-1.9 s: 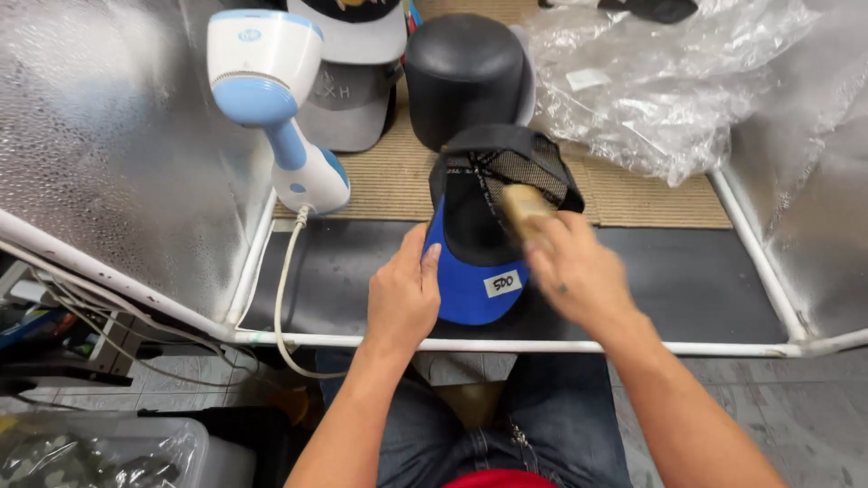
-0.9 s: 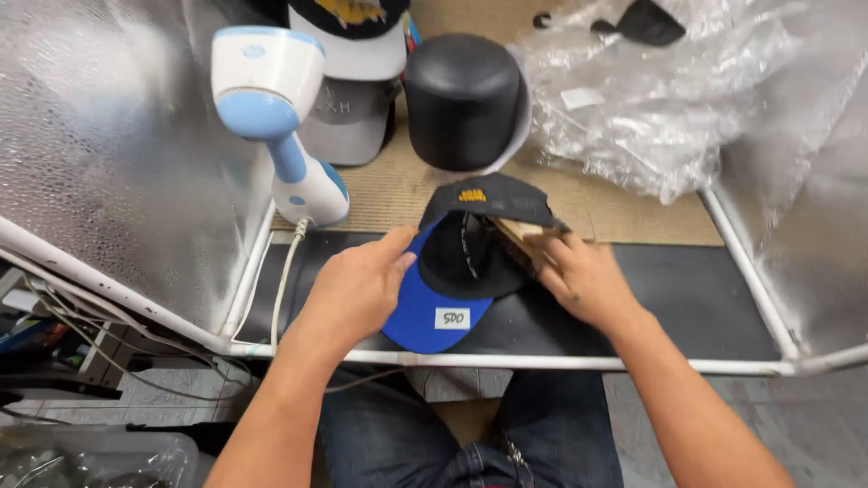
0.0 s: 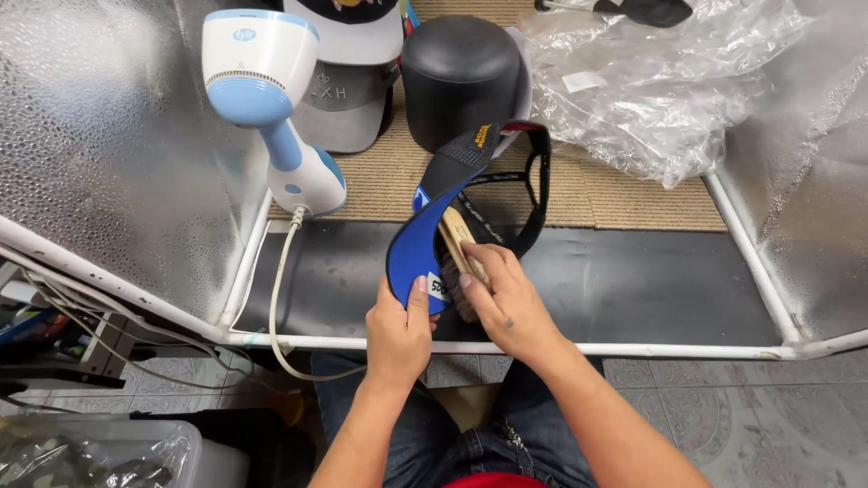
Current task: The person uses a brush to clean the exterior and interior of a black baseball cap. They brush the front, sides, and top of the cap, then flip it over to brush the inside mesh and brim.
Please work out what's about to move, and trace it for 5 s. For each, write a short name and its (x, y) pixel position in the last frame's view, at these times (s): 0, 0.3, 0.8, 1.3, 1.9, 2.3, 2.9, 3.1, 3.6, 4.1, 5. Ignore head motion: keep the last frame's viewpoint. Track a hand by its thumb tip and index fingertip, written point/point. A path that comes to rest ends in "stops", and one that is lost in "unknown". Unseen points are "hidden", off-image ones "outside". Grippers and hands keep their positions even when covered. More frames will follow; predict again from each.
black mesh cap with blue brim: (461, 217) (471, 236) (466, 236) (464, 244) (457, 250) (446, 252) (450, 255) (447, 258) (460, 243) (463, 253) (449, 257)
wooden bristle brush: (461, 252) (538, 216) (460, 267) (525, 236) (512, 227) (486, 230) (499, 236) (506, 238) (471, 273) (518, 226) (528, 252)
left hand: (422, 273)/(424, 283) (421, 286)/(419, 291) (407, 291)/(401, 291) (405, 295)/(398, 300) (398, 297)/(394, 306) (394, 310)/(392, 298) (404, 320)/(402, 319) (399, 317)/(394, 311) (408, 313)/(404, 312) (409, 317)/(401, 322) (396, 312)/(392, 318)
right hand: (467, 276)/(463, 247) (535, 255)/(535, 226) (473, 311)/(457, 287) (527, 276)/(521, 245) (517, 258)/(507, 235) (494, 272)/(481, 242) (508, 284)/(497, 253) (513, 276)/(502, 246) (492, 325)/(477, 293) (522, 264)/(519, 232) (540, 296)/(529, 270)

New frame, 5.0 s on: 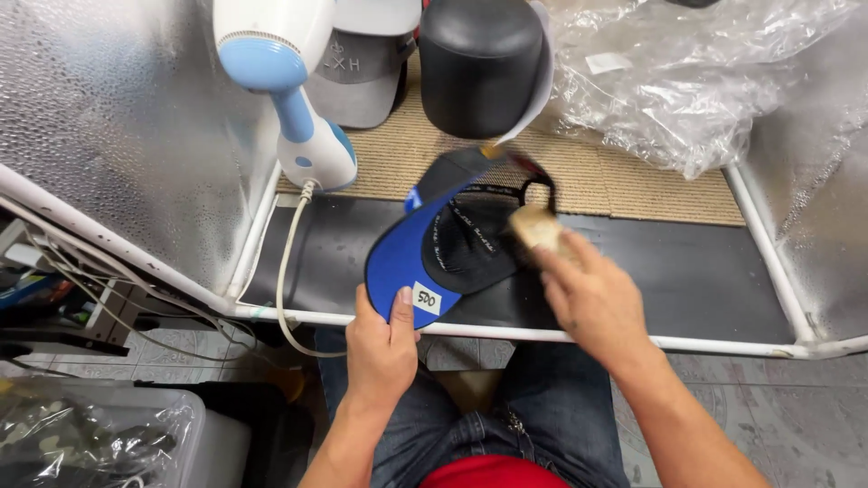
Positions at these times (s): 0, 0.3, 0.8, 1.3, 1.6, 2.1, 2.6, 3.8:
black mesh cap with blue brim: (458, 237) (454, 237) (463, 229) (465, 238) (460, 233) (459, 231) (468, 226) (473, 208)
wooden bristle brush: (538, 235) (516, 222) (463, 254) (519, 214) (533, 225) (477, 239) (484, 236) (527, 236)
left hand: (404, 291)/(398, 298) (403, 296)/(399, 294) (410, 301)/(406, 303) (411, 303)/(404, 305) (404, 296)/(397, 299) (407, 300)/(403, 302) (417, 301)/(411, 309) (399, 211)/(399, 187)
right hand: (549, 279)/(539, 252) (527, 262)/(520, 233) (485, 298)/(468, 272) (517, 252)/(516, 222) (538, 269)/(533, 239) (492, 285)/(481, 257) (493, 285)/(484, 251) (533, 277)/(533, 231)

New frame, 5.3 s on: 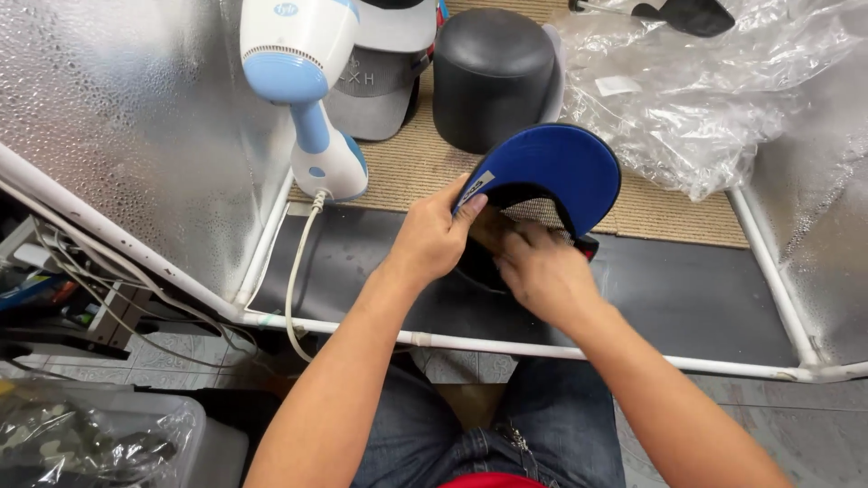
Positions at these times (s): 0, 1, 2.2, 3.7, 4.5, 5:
black mesh cap with blue brim: (532, 201) (537, 218) (548, 212) (545, 210) (554, 200) (550, 206)
wooden bristle brush: (494, 230) (488, 282) (510, 243) (513, 256) (539, 230) (530, 268)
left hand: (486, 187)/(484, 177) (486, 201)/(489, 178) (500, 202)/(503, 181) (499, 201)/(498, 182) (512, 207)/(512, 177) (510, 209)/(510, 179)
right hand: (498, 264)/(506, 244) (497, 299)/(497, 286) (503, 259)/(507, 239) (509, 275)/(514, 253) (540, 256)/(546, 238) (509, 290)/(527, 268)

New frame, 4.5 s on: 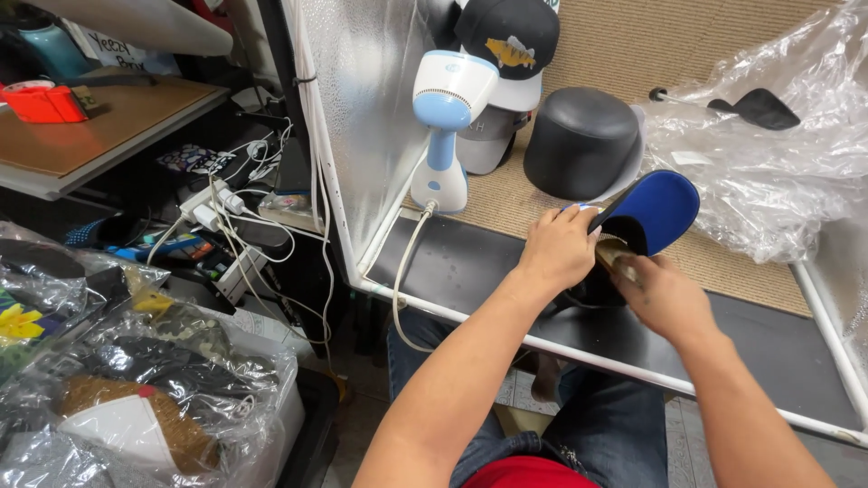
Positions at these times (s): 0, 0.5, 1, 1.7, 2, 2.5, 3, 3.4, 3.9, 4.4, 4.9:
black mesh cap with blue brim: (632, 230) (626, 237) (622, 234) (624, 235) (625, 237) (620, 234) (619, 236) (619, 237) (622, 234) (613, 232) (628, 223)
wooden bristle brush: (614, 256) (603, 285) (599, 260) (579, 262) (580, 267) (587, 257) (595, 282) (587, 287) (582, 265) (579, 287) (588, 257)
left hand: (596, 231)/(597, 210) (593, 234)/(593, 213) (586, 227)/(585, 213) (585, 229)/(578, 215) (585, 230)/(577, 215) (586, 227)/(580, 213) (583, 223)/(577, 211) (582, 224)/(577, 212) (584, 217)/(579, 207) (576, 204)/(571, 197) (588, 202)/(585, 196)
right hand: (614, 276)/(618, 265) (584, 299)/(598, 288) (597, 279)/(607, 265) (578, 275)/(583, 264) (574, 277)/(582, 273) (580, 267)/(585, 254) (599, 302)/(602, 288) (595, 307)/(597, 296) (570, 275)/(576, 266) (586, 301)/(583, 290) (577, 269)/(581, 256)

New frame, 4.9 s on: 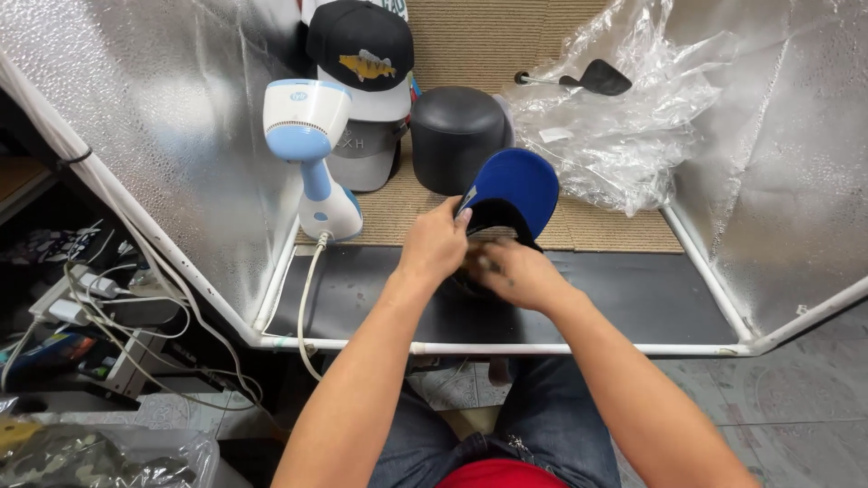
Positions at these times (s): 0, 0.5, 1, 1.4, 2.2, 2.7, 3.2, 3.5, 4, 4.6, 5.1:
black mesh cap with blue brim: (505, 217) (502, 225) (486, 225) (500, 227) (511, 218) (511, 220) (512, 220) (511, 223) (512, 211) (510, 205) (492, 219)
wooden bristle brush: (480, 256) (500, 289) (502, 266) (501, 236) (481, 262) (486, 261) (491, 267) (483, 287) (495, 234) (498, 238) (480, 290)
left hand: (461, 206)/(462, 198) (462, 209)/(459, 202) (454, 207)/(450, 196) (480, 206)/(474, 197) (483, 199)/(482, 188) (480, 205)/(480, 195) (483, 204)/(482, 196) (484, 203)/(483, 195) (479, 196)/(477, 190) (473, 195)/(470, 189) (450, 216)/(449, 206)
right hand: (472, 271)/(475, 255) (507, 305)/(506, 291) (512, 275)/(504, 259) (498, 258)/(494, 237) (487, 283)/(491, 263) (487, 278)/(490, 265) (501, 285)/(500, 272) (492, 302)/(494, 288) (502, 260)/(504, 238) (506, 262)/(511, 244) (488, 306)/(483, 293)

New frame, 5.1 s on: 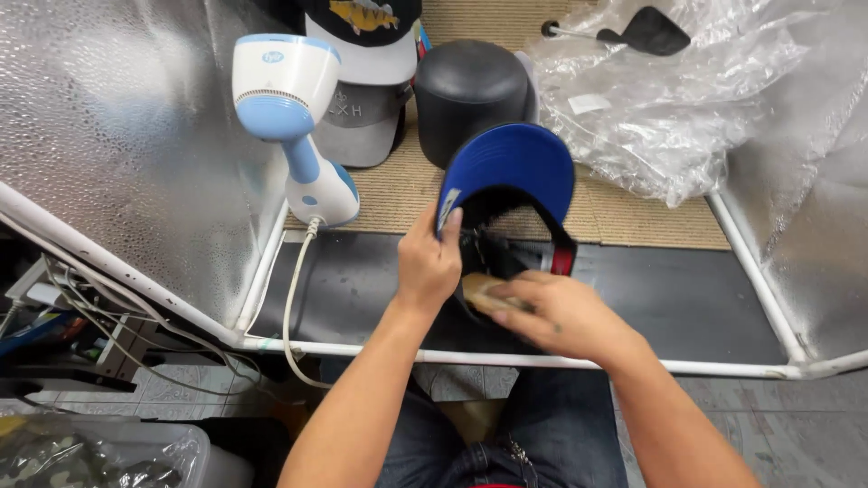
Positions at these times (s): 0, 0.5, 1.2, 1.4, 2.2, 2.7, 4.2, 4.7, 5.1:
black mesh cap with blue brim: (506, 214) (474, 233) (484, 236) (499, 242) (504, 224) (509, 229) (517, 239) stops
wooden bristle brush: (488, 294) (539, 217) (529, 210) (528, 218) (483, 254) (477, 259) (513, 239) (536, 244) (515, 243)
left hand: (455, 210)/(455, 196) (397, 253)/(327, 214) (448, 286)/(436, 267) (467, 285)/(457, 274) (477, 284)/(463, 274) (477, 285)/(464, 273) (476, 285)/(461, 271) (483, 287)/(460, 271) (474, 286)/(465, 275)
right hand: (497, 315)/(491, 298) (536, 240)/(544, 215) (533, 221)/(540, 187) (537, 214)/(535, 190) (483, 256)/(480, 240) (480, 263)/(476, 244) (512, 261)/(513, 239) (535, 268)/(538, 258) (524, 272)/(522, 257)

